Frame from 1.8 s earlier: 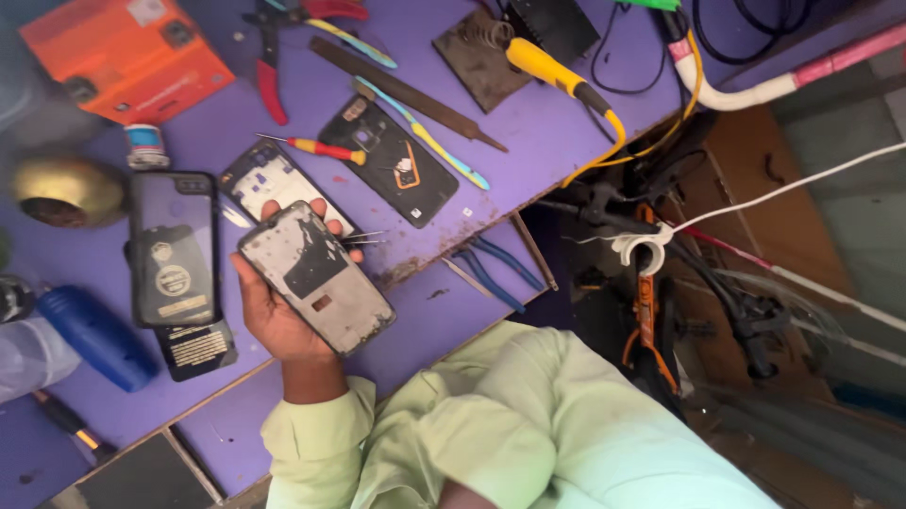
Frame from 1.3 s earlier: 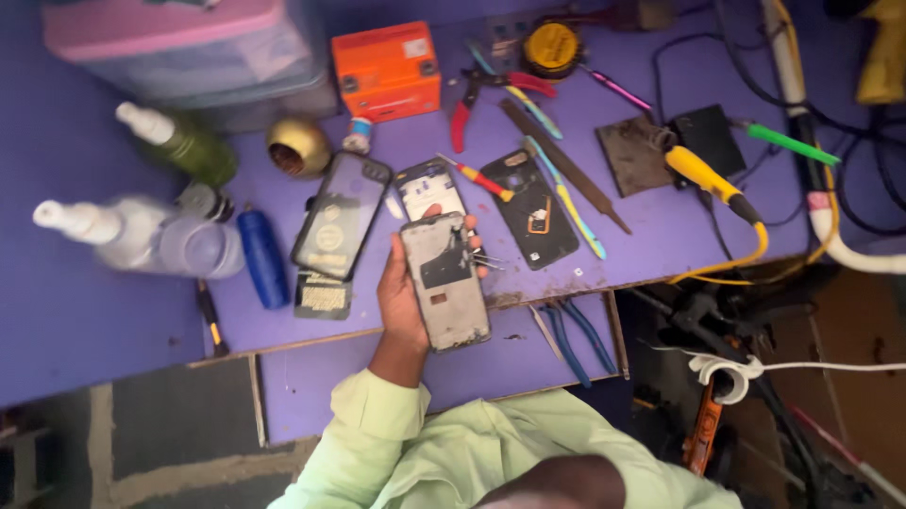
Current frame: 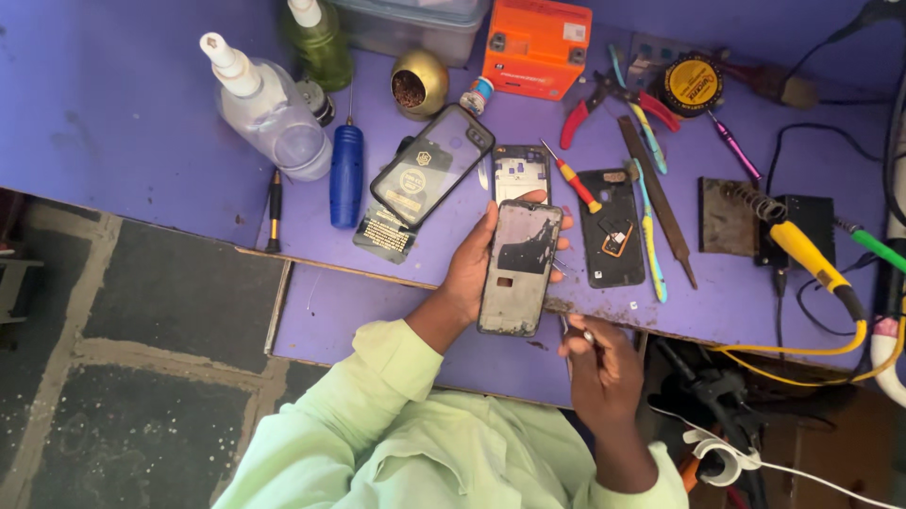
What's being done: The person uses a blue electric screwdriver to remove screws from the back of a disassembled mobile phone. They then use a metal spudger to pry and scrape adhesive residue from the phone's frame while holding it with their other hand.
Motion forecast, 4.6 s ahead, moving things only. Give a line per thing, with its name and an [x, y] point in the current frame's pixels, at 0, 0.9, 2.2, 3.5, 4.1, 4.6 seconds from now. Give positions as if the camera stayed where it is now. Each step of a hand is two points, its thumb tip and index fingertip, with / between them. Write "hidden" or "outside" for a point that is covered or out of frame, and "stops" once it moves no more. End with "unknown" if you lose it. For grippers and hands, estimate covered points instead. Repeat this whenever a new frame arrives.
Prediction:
gray and black phone frame: [520, 269] [569, 290] [560, 323] stops
silver metal spudger: [575, 334] [611, 343] [708, 316] [568, 314] [583, 318] [559, 330]
left hand: [488, 204]/[543, 195] [546, 269]/[593, 242] [553, 279]/[600, 288] [547, 263]/[597, 267] stops
right hand: [575, 338]/[579, 318] [560, 287]/[590, 265] [669, 267]/[672, 256] [570, 300]/[574, 287] [571, 289]/[577, 285] [584, 320]/[569, 299]

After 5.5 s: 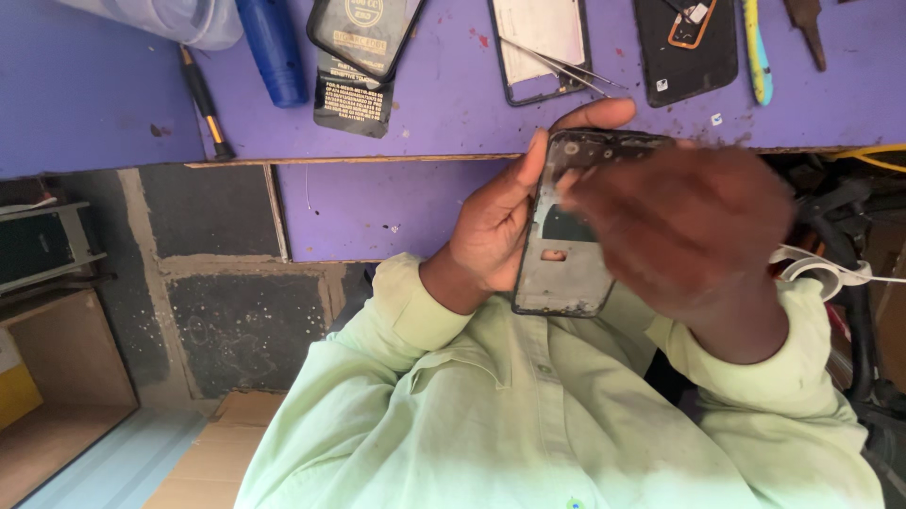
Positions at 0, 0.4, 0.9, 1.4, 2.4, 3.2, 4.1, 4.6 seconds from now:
gray and black phone frame: [573, 226] [583, 226] [583, 228] [579, 230] [578, 229] [570, 229] [575, 208] [582, 231]
silver metal spudger: [610, 182] [621, 177] [607, 174] [591, 191] [589, 185] [587, 181] [644, 233] [843, 392]
left hand: [533, 137]/[610, 130] [547, 135]/[617, 136] [545, 138]/[614, 136] [540, 137]/[614, 128] [541, 134]/[617, 124] [535, 133]/[612, 130] [500, 124]/[601, 77] [488, 120]/[609, 83]
right hand: [602, 206]/[574, 180] [614, 175]/[601, 164] [603, 166]/[601, 159] [590, 196]/[582, 181] [594, 189]/[586, 168] [578, 188]/[582, 175] [638, 232]/[649, 209] [758, 371]/[804, 305]

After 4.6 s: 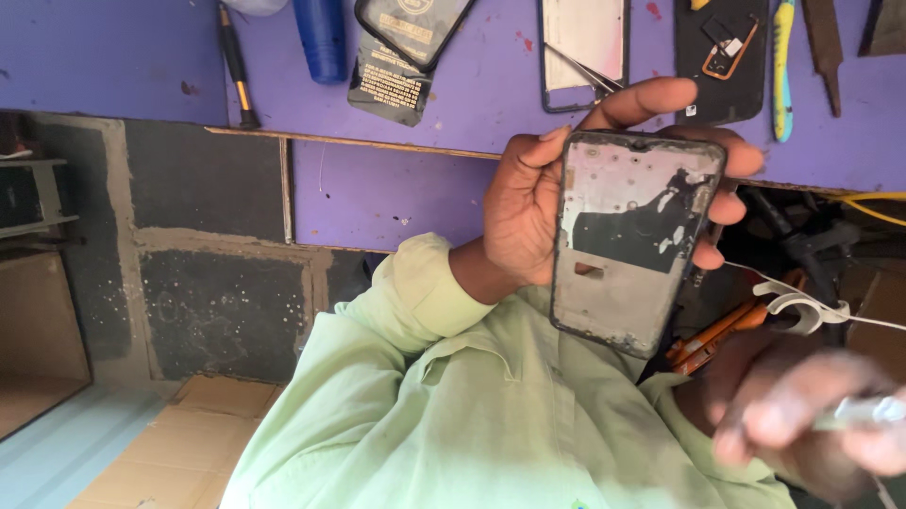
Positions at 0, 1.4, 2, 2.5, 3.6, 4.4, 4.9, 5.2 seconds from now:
gray and black phone frame: [630, 240] [613, 206] [604, 205] [598, 207] [599, 212] [589, 208] [597, 213] [599, 212]
silver metal spudger: [864, 414] [609, 348] [591, 343] [590, 343] [590, 350] [600, 345] [599, 352] [598, 352]
left hand: [553, 123]/[673, 103] [500, 196]/[608, 147] [496, 186]/[593, 127] [497, 181]/[579, 121] [493, 196]/[574, 129] [496, 182]/[574, 117] [502, 196]/[581, 129] [504, 190]/[582, 127]
right hand: [781, 390]/[831, 331] [560, 282]/[579, 276] [545, 275]/[554, 268] [544, 270]/[557, 264] [536, 289]/[553, 275] [548, 261]/[561, 255] [543, 287]/[557, 275] [546, 277]/[560, 269]

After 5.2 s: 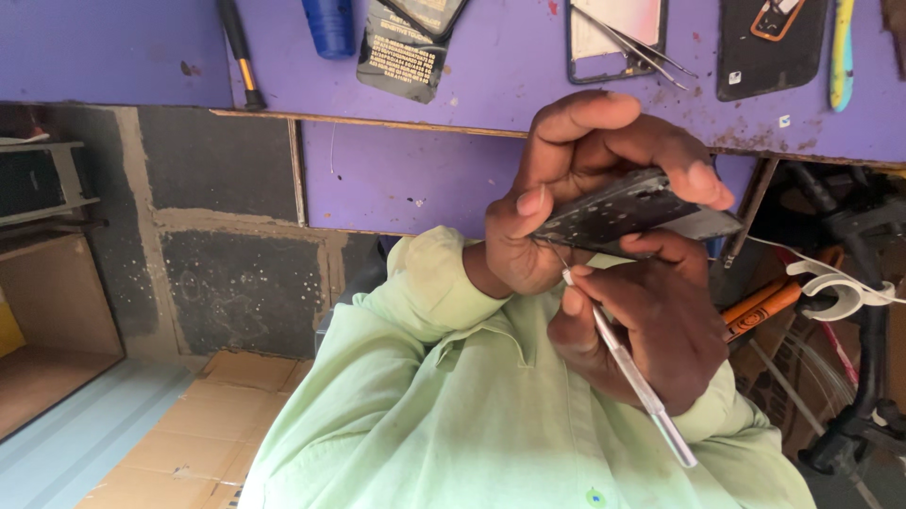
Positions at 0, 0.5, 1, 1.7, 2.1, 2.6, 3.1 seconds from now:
left hand: [527, 190]/[618, 120] [519, 191]/[611, 116] [518, 191]/[608, 116] [516, 193]/[599, 118] [513, 192]/[597, 109] [520, 191]/[609, 113] [524, 186]/[613, 104]

